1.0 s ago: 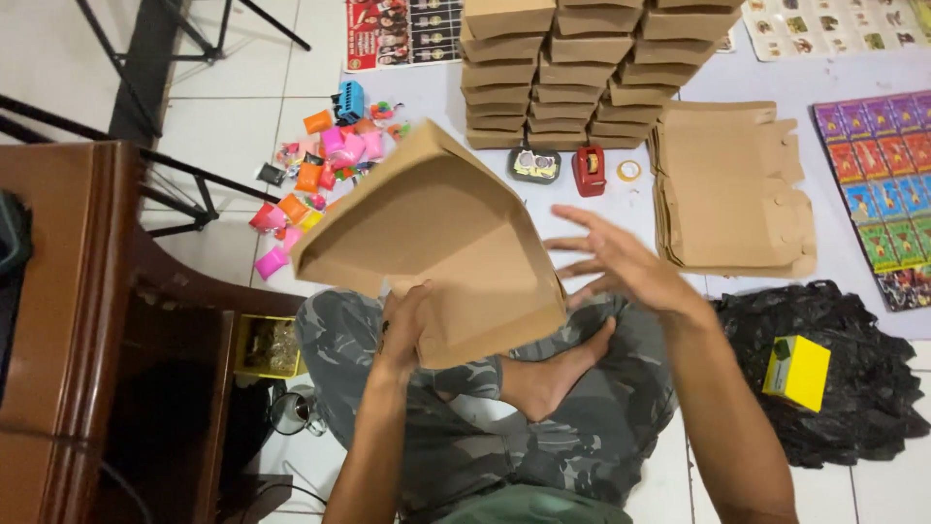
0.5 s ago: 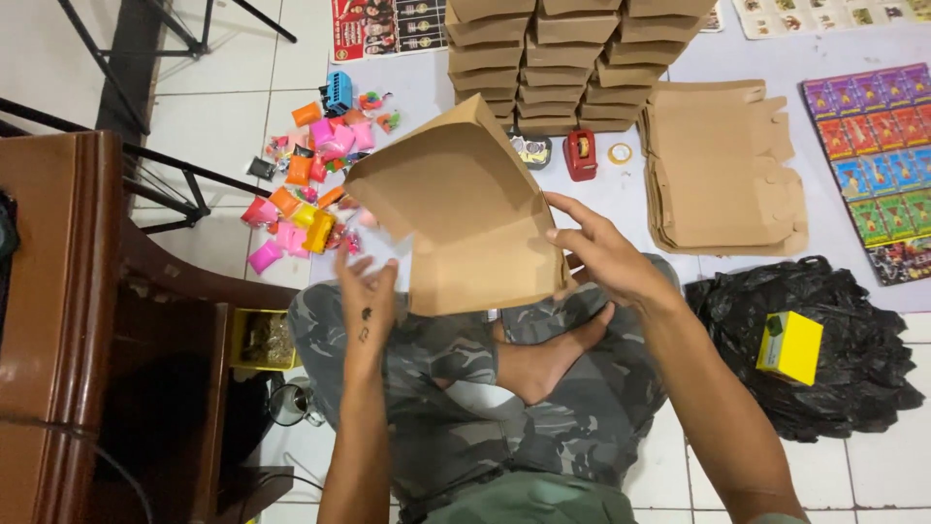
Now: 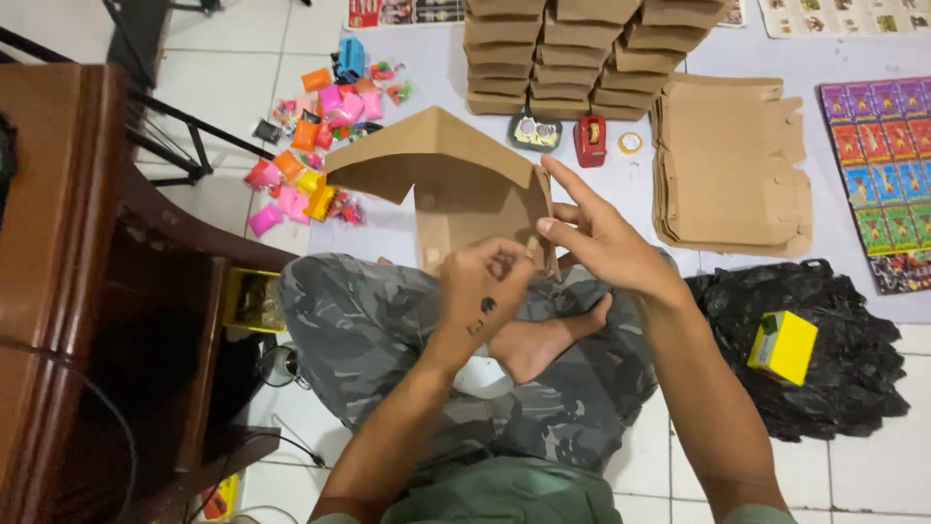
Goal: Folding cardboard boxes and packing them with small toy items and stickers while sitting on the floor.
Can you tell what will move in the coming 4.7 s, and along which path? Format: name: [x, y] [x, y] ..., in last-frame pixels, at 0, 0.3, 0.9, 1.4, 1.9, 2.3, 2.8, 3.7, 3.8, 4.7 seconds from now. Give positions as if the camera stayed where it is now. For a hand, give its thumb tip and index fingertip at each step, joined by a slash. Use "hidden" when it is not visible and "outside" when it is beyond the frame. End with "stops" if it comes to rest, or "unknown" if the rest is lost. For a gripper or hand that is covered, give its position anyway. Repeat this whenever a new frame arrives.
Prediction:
brown cardboard box with lid: [454, 189] [436, 225] [475, 289] [469, 269] [457, 245] [463, 234] [454, 226] [451, 225] [449, 233] [467, 244]
left hand: [526, 262]/[528, 262] [520, 231]/[528, 240] [522, 264]/[523, 275] [530, 257]/[532, 261] [529, 242]/[523, 246] [527, 235]/[522, 238] [526, 233]/[527, 235] [533, 235]/[527, 215] [532, 233]/[528, 218] [540, 248]/[553, 252]
right hand: [546, 230]/[541, 161] [541, 238]/[557, 224] [551, 253]/[545, 258] [550, 232]/[547, 235] [548, 220]/[545, 223] [549, 210]/[543, 214] [558, 204]/[552, 207] [549, 213]/[545, 218] [552, 219]/[546, 221] [564, 242]/[562, 247]

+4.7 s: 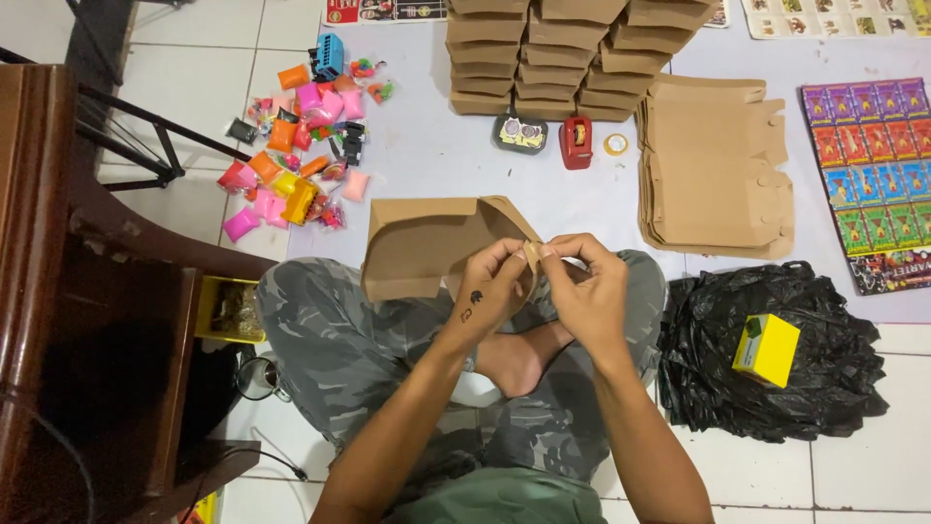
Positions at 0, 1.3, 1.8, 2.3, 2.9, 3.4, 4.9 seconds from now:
brown cardboard box with lid: [448, 252] [433, 266] [485, 282] [527, 280] [537, 271] [556, 280] [568, 286]
left hand: [523, 256]/[536, 260] [531, 257]/[529, 258] [567, 262]/[568, 260] [607, 299]/[608, 301] [631, 316]/[628, 305] [588, 321]/[586, 298] [509, 268]/[517, 259]
right hand: [546, 251]/[545, 256] [540, 252]/[538, 255] [572, 270]/[577, 253] [623, 305]/[615, 297] [627, 311]/[619, 308] [623, 324]/[620, 329] [632, 336]/[628, 324]

